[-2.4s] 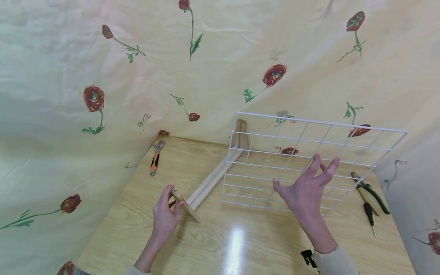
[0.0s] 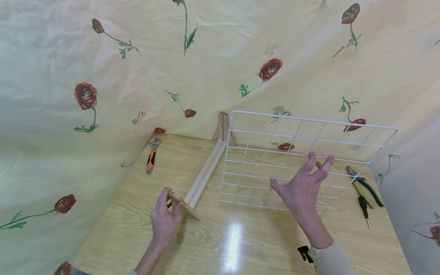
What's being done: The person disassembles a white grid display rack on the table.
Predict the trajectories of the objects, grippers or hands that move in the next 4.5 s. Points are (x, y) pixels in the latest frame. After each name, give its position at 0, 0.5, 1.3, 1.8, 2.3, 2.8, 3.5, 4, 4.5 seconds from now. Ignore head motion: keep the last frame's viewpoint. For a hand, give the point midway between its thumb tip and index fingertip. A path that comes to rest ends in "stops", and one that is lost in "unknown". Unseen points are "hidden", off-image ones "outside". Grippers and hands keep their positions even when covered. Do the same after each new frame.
white wire grid panel: (293, 167) (292, 167) (293, 169) (294, 169) (296, 170) (295, 173) (287, 181) (283, 183) (281, 185)
left hand: (185, 195) (187, 196) (192, 197) (194, 197) (195, 197) (196, 197) (198, 198) stops
right hand: (298, 166) (297, 167) (299, 168) (300, 168) (303, 167) (300, 167) (296, 170) (291, 173) (289, 176)

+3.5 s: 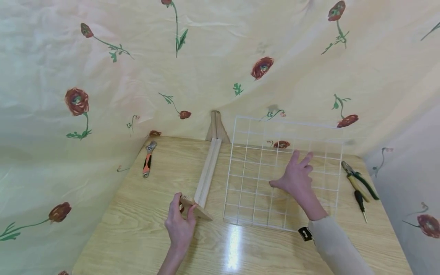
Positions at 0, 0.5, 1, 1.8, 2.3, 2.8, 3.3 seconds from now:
white wire grid panel: (283, 179) (280, 180) (278, 182) (274, 187) stops
right hand: (291, 167) (287, 170) (285, 173) (281, 178) stops

